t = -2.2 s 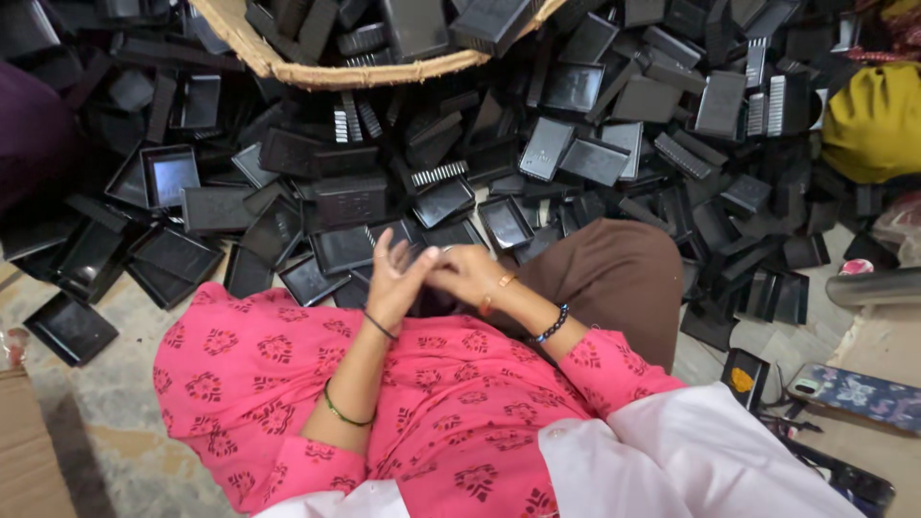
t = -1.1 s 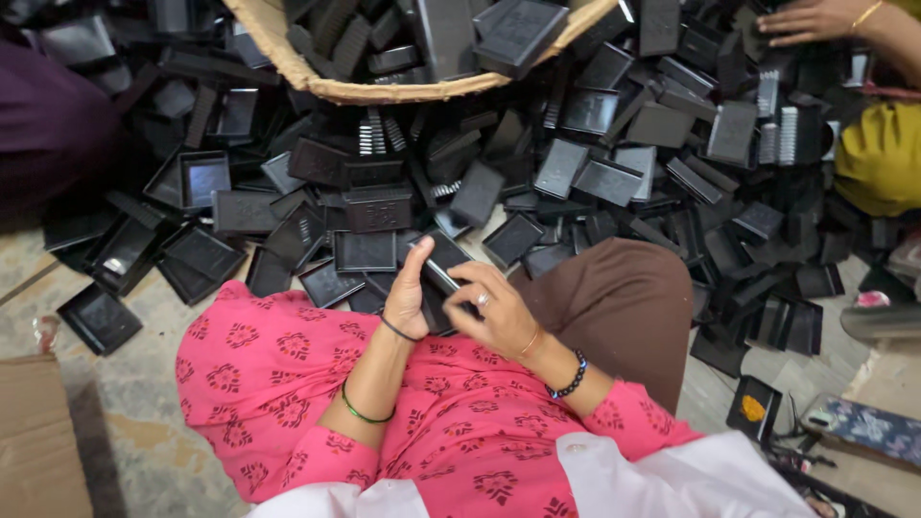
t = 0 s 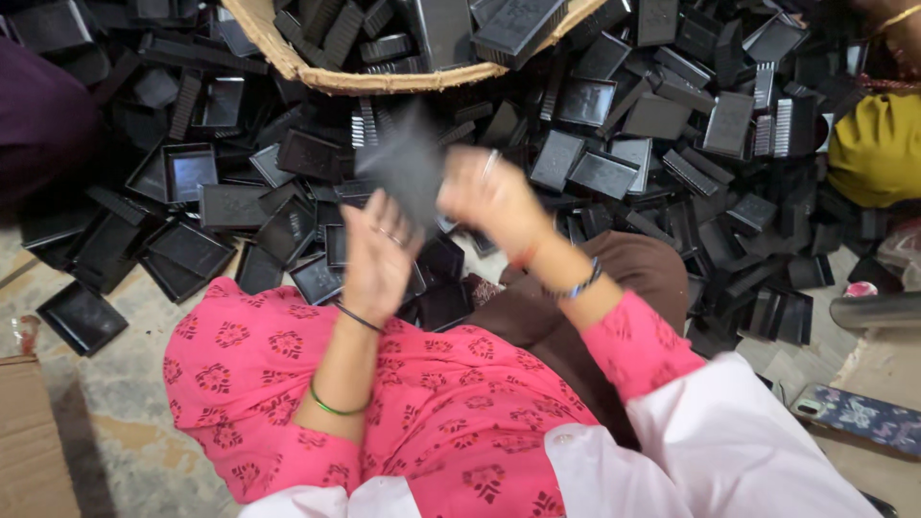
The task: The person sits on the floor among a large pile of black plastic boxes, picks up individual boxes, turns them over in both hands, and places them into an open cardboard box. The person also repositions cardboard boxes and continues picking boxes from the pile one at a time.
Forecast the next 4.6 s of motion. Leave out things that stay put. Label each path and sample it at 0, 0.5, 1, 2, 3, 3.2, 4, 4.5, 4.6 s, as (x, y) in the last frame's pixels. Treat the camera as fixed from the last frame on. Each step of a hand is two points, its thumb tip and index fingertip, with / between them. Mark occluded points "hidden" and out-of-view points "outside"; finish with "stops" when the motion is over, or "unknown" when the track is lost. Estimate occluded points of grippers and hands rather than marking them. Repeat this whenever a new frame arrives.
black plastic box half: hidden (437, 278) (416, 334) (409, 305) hidden hidden hidden hidden hidden
black plastic box half: (506, 220) (506, 220) (504, 234) (413, 298) hidden hidden hidden hidden hidden
black plastic box half: (470, 193) (470, 193) (470, 193) (470, 193) (454, 211) (444, 279) (405, 277) (439, 305) (433, 295)
black plastic box half: hidden hidden hidden hidden hidden hidden (520, 171) (448, 263) (441, 265)
left hand: (358, 214)/(389, 193) (434, 268)/(403, 246) (409, 268)/(425, 267) (364, 256)/(397, 234) (354, 243)/(375, 234) (390, 248)/(423, 234) (363, 226)/(391, 232) (417, 238)/(456, 255) (427, 241)/(450, 244)
right hand: (452, 203)/(452, 179) (450, 283)/(461, 284) (490, 252)/(504, 242) (405, 322)/(412, 268) (469, 241)/(461, 184) (458, 257)/(438, 279) (523, 212)/(521, 195) (476, 291)/(470, 266) (447, 318)/(453, 273)

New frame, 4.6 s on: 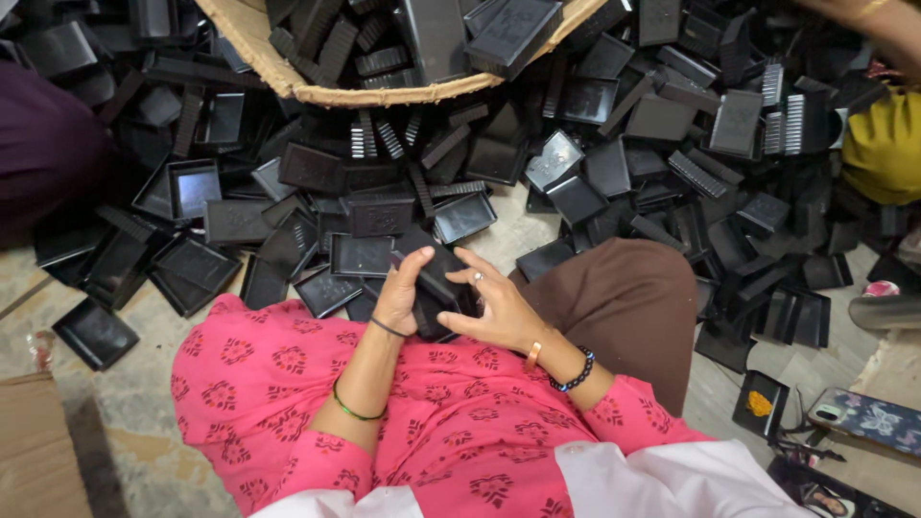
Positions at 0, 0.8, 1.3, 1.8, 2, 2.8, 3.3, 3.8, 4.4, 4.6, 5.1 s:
black plastic box half: (430, 299) (409, 268) hidden hidden hidden hidden hidden hidden hidden hidden hidden
black plastic box half: (439, 270) (409, 258) hidden hidden hidden hidden hidden hidden hidden hidden hidden
black plastic box half: (465, 217) (465, 217) (456, 217) (400, 256) (399, 262) (419, 270) (435, 251) (435, 200) hidden hidden hidden
black plastic box half: hidden hidden hidden (464, 208) (460, 212) (433, 226) (443, 241) (434, 190) hidden hidden hidden
black plastic box half: hidden hidden hidden hidden hidden hidden hidden (421, 269) (412, 260) (434, 277) (441, 254)
black plastic box half: hidden hidden hidden hidden hidden hidden hidden hidden (471, 209) (464, 250) (451, 227)
left hand: (425, 248)/(448, 250) (416, 256)/(397, 222) (336, 226)/(360, 211) (382, 226)/(367, 201) (379, 232)/(378, 214) (403, 231)/(429, 226) (434, 239)/(439, 233) (409, 218)/(421, 212) (402, 217)/(407, 213) (443, 231)/(449, 230) (406, 208)/(429, 215)
right hand: (444, 320)/(449, 279) (426, 289)/(425, 255) (452, 217)/(448, 197) (466, 240)/(463, 221) (481, 224)/(462, 189) (465, 243)/(458, 219) (457, 272)/(451, 228) (453, 205)/(442, 190) (476, 221)/(477, 216) (483, 217)/(482, 222) (447, 251)/(457, 207)

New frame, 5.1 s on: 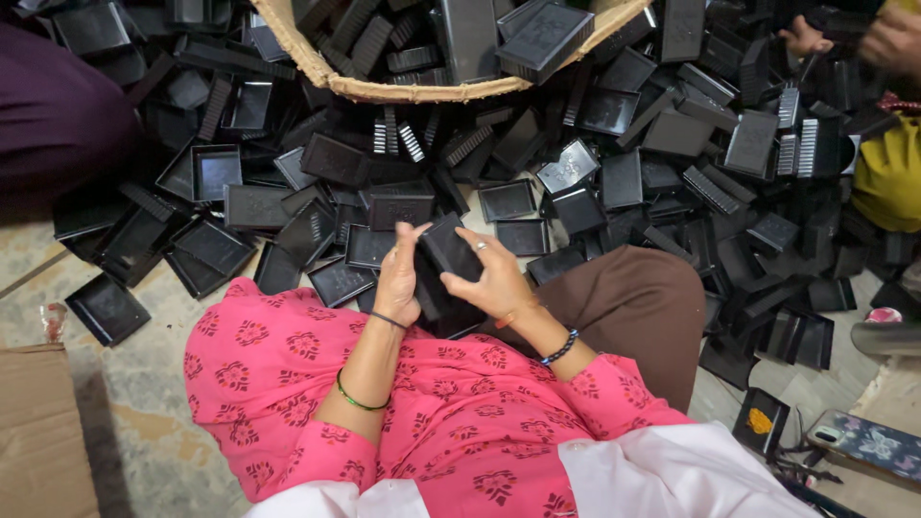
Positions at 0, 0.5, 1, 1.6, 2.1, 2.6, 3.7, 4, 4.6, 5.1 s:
black plastic box half: (439, 281) (431, 266) (416, 196) (505, 25) stops
black plastic box half: (452, 252) (434, 256) (419, 187) (505, 22) stops
black plastic box half: hidden hidden hidden (454, 187) (423, 267) (423, 293) (413, 279) (428, 166) hidden hidden
black plastic box half: hidden hidden hidden hidden hidden (443, 256) (418, 271) (430, 156) hidden hidden
black plastic box half: hidden hidden hidden hidden hidden hidden hidden hidden (524, 210) (423, 267)
left hand: (402, 227)/(428, 236) (430, 243)/(426, 224) (374, 225)/(402, 203) (387, 236)/(394, 233) (399, 237)/(406, 205) (422, 242)/(440, 250) (364, 234)/(405, 248) (358, 219)/(394, 218) (429, 228)/(432, 228) (418, 233)/(408, 233)
right hand: (446, 280)/(460, 230) (432, 286)/(436, 247) (469, 197)/(467, 179) (481, 207)/(486, 199) (454, 272)/(458, 278) (466, 246)/(459, 247) (432, 308)/(441, 267) (468, 208)/(479, 206) (534, 234)/(535, 235) (512, 218)/(512, 211)

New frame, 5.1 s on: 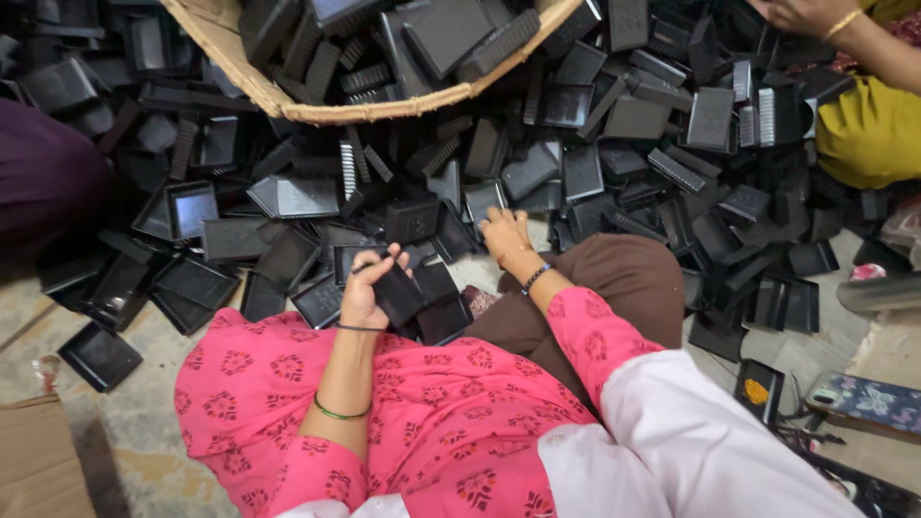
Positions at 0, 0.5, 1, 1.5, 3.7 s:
black plastic box half: (396, 292) (417, 267) (385, 278) hidden hidden
black plastic box half: (485, 201) (425, 247) (392, 267) hidden hidden
left hand: (387, 257)/(376, 259) (412, 244)/(424, 241) (311, 235)/(363, 219) (235, 222)/(184, 215) unknown
right hand: (485, 228)/(484, 221) (449, 286)/(466, 238) (414, 316)/(409, 262) (451, 85)/(453, 116) (320, 218)/(312, 203)

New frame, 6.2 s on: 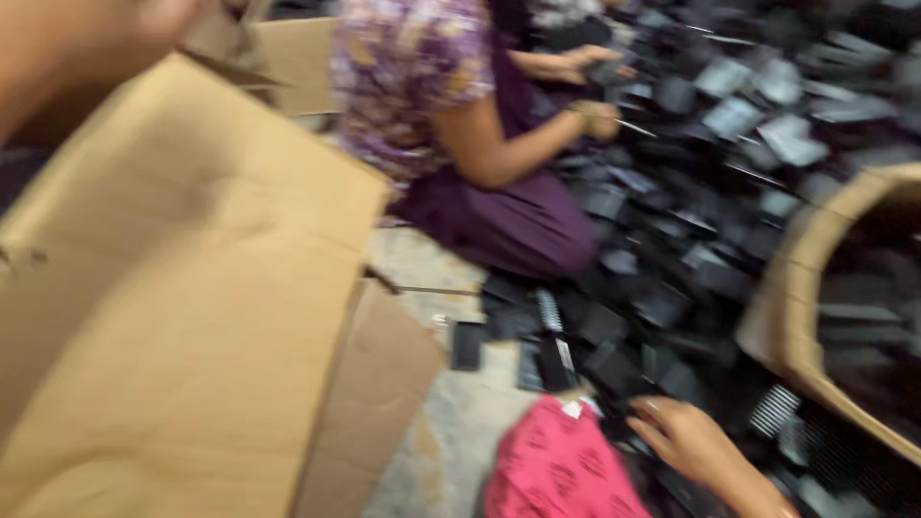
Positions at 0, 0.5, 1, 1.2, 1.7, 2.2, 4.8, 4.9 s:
white cardboard box with brown taped rim: (856, 317) outside outside outside outside outside outside outside
left hand: (252, 100)/(238, 50) (787, 425)/(827, 362) outside outside outside unknown
right hand: (634, 425)/(632, 402) (704, 480)/(694, 474) (838, 443)/(764, 395) (892, 514)/(789, 409) outside/(863, 330) (692, 181)/(561, 93) (910, 162)/(843, 125) outside

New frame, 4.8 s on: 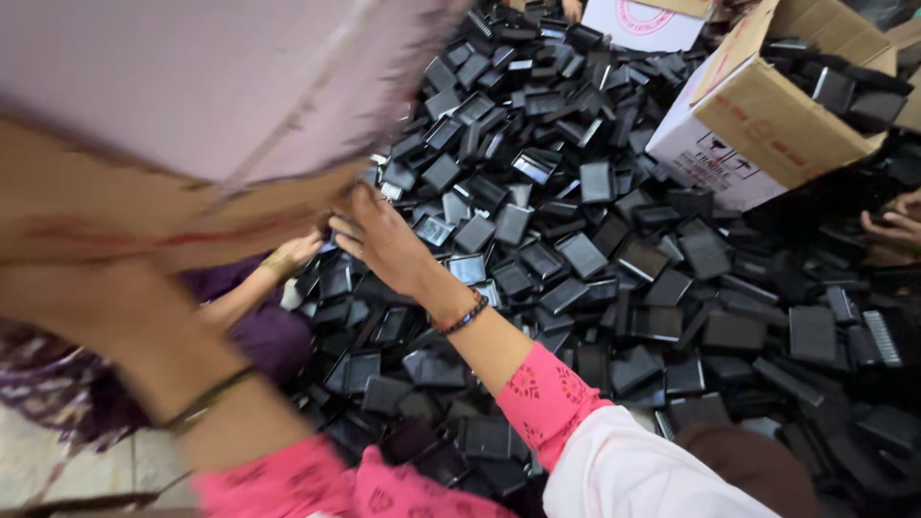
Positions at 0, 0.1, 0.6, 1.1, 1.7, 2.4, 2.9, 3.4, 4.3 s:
white cardboard box with brown taped rim: (202, 115) (270, 84) (421, 112) (464, 197) (648, 238) (489, 135) (609, 275) (441, 118) (761, 206)
right hand: (364, 180)/(344, 172) (422, 148)/(379, 137) (537, 123)/(525, 126) (570, 270)/(555, 268) (738, 368)/(724, 356) (586, 183)/(571, 182) (712, 399)/(722, 367) (538, 145)/(530, 135) (831, 342)/(820, 303)

